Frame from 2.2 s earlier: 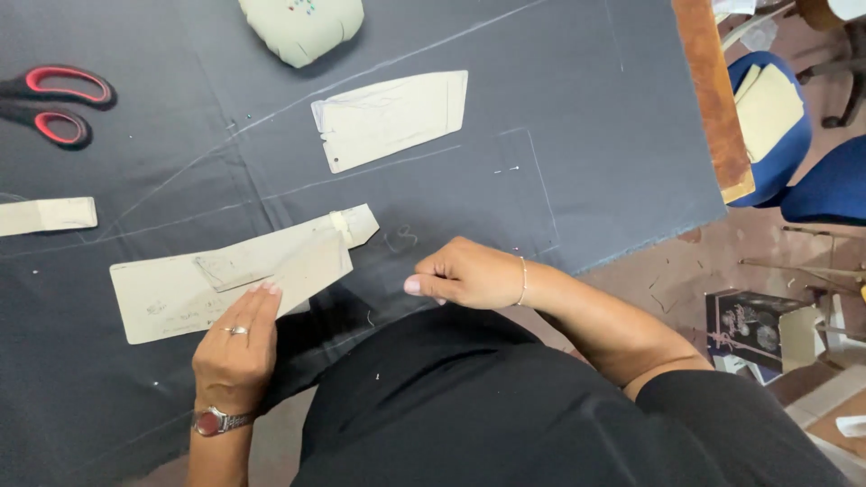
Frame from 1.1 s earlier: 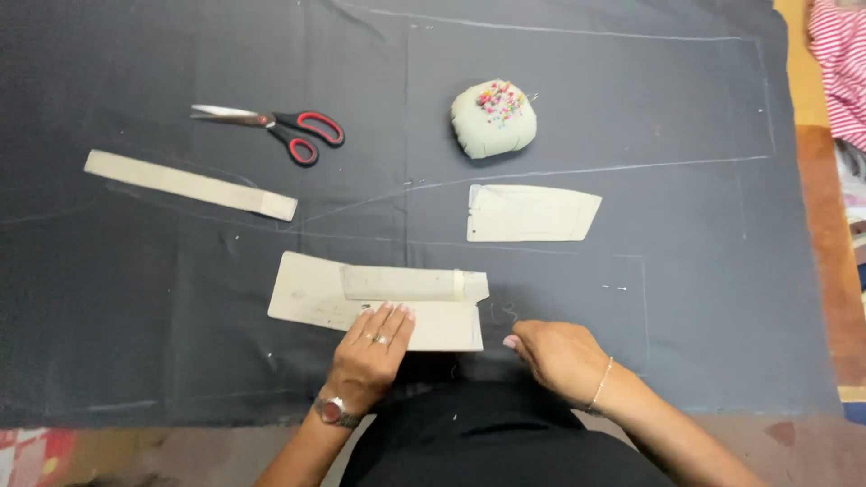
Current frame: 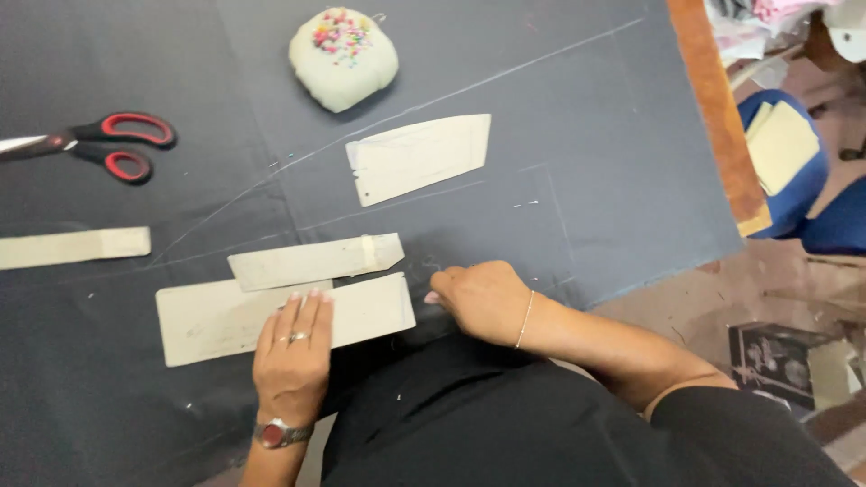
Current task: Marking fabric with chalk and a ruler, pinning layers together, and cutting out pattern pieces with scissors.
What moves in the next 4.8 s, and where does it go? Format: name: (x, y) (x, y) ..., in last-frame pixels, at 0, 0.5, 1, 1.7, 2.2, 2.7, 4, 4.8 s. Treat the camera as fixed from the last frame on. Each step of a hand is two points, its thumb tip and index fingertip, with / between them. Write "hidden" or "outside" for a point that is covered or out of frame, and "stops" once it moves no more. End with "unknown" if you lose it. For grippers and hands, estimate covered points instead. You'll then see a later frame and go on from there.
cardboard pattern piece with taped pointed end: (317, 261) (317, 261) (317, 261) (317, 261) (317, 261) (317, 261) (305, 260) (312, 199)
short wide cardboard pattern piece: (352, 311) (320, 306) (303, 301) (294, 302) (300, 301) (301, 289) (73, 348) (73, 348)
left hand: (320, 315)/(329, 297) (293, 312)/(304, 294) (276, 314)/(285, 295) (271, 321)/(281, 304) (274, 319)/(286, 302) (281, 321)/(296, 306) (277, 295)/(238, 269) (265, 276)/(240, 253)
right hand: (431, 294)/(453, 291) (429, 282)/(446, 284) (435, 288)/(449, 288) (426, 292)/(447, 292) (430, 292)/(447, 292) (425, 292)/(443, 292) (392, 266)/(376, 228) (382, 182)/(378, 174)

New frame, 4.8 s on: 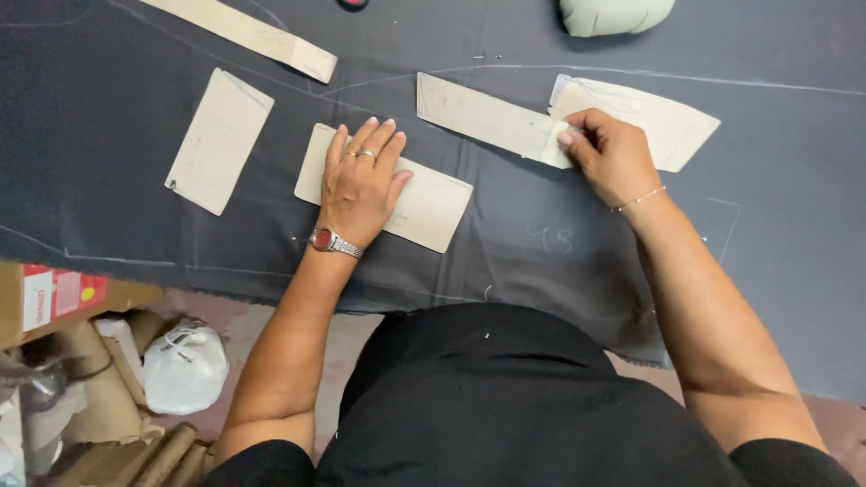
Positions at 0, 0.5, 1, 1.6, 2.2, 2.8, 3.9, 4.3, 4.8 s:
cardboard pattern piece with taped pointed end: (498, 122) (456, 114) (480, 165) (356, 190) (96, 71) outside outside stops
long narrow cardboard strip: (233, 24) (211, 10) (145, 109) (65, 183) (88, 156) stops
left hand: (409, 171)/(403, 137) (294, 73)/(312, 38) (244, 112)/(258, 108) (238, 169)/(184, 100) (119, 35)/(113, 12) outside (186, 35)/(228, 19) stops
right hand: (564, 141)/(563, 130) (533, 121)/(534, 119) (555, 176)/(550, 166) (467, 198)/(466, 176) (250, 106)/(261, 93) (241, 33)/(252, 21) (322, 72)/(340, 30) (338, 57)/(369, 38) (317, 57)/(326, 35)

